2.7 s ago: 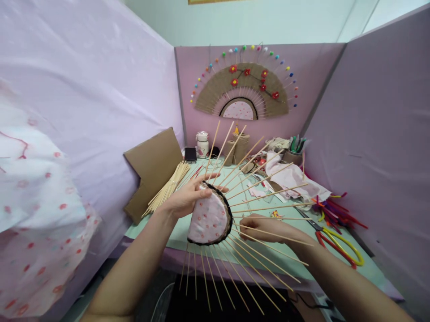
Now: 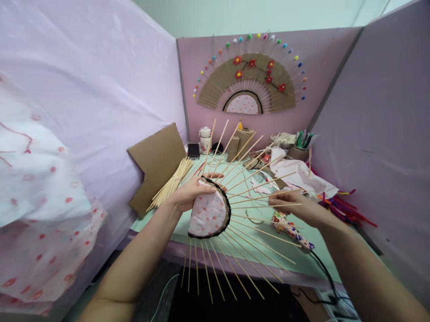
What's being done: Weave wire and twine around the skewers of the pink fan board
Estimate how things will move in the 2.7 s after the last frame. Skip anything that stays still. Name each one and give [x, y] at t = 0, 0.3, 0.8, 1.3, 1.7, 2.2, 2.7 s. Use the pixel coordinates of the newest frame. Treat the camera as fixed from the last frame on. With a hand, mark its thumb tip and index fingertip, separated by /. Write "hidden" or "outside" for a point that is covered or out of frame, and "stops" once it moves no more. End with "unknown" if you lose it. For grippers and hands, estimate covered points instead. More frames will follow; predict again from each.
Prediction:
pink fan board with skewers: [210, 211] [211, 211] [209, 212] [204, 210] [205, 214] [202, 210] [202, 211]
thin twine strand: [254, 218] [253, 218] [253, 217] [249, 205] [244, 201] [243, 195] [247, 197]
left hand: [216, 191]/[221, 176] [216, 190]/[220, 176] [213, 191]/[217, 177] [206, 186]/[207, 173] [205, 190]/[216, 181] [200, 184]/[211, 176] [200, 185]/[211, 176]
right hand: [267, 203]/[272, 209] [287, 179]/[285, 176] [299, 178]/[300, 175] [242, 230]/[240, 237] [237, 225]/[237, 232] [246, 198]/[248, 200] [251, 205]/[254, 208]

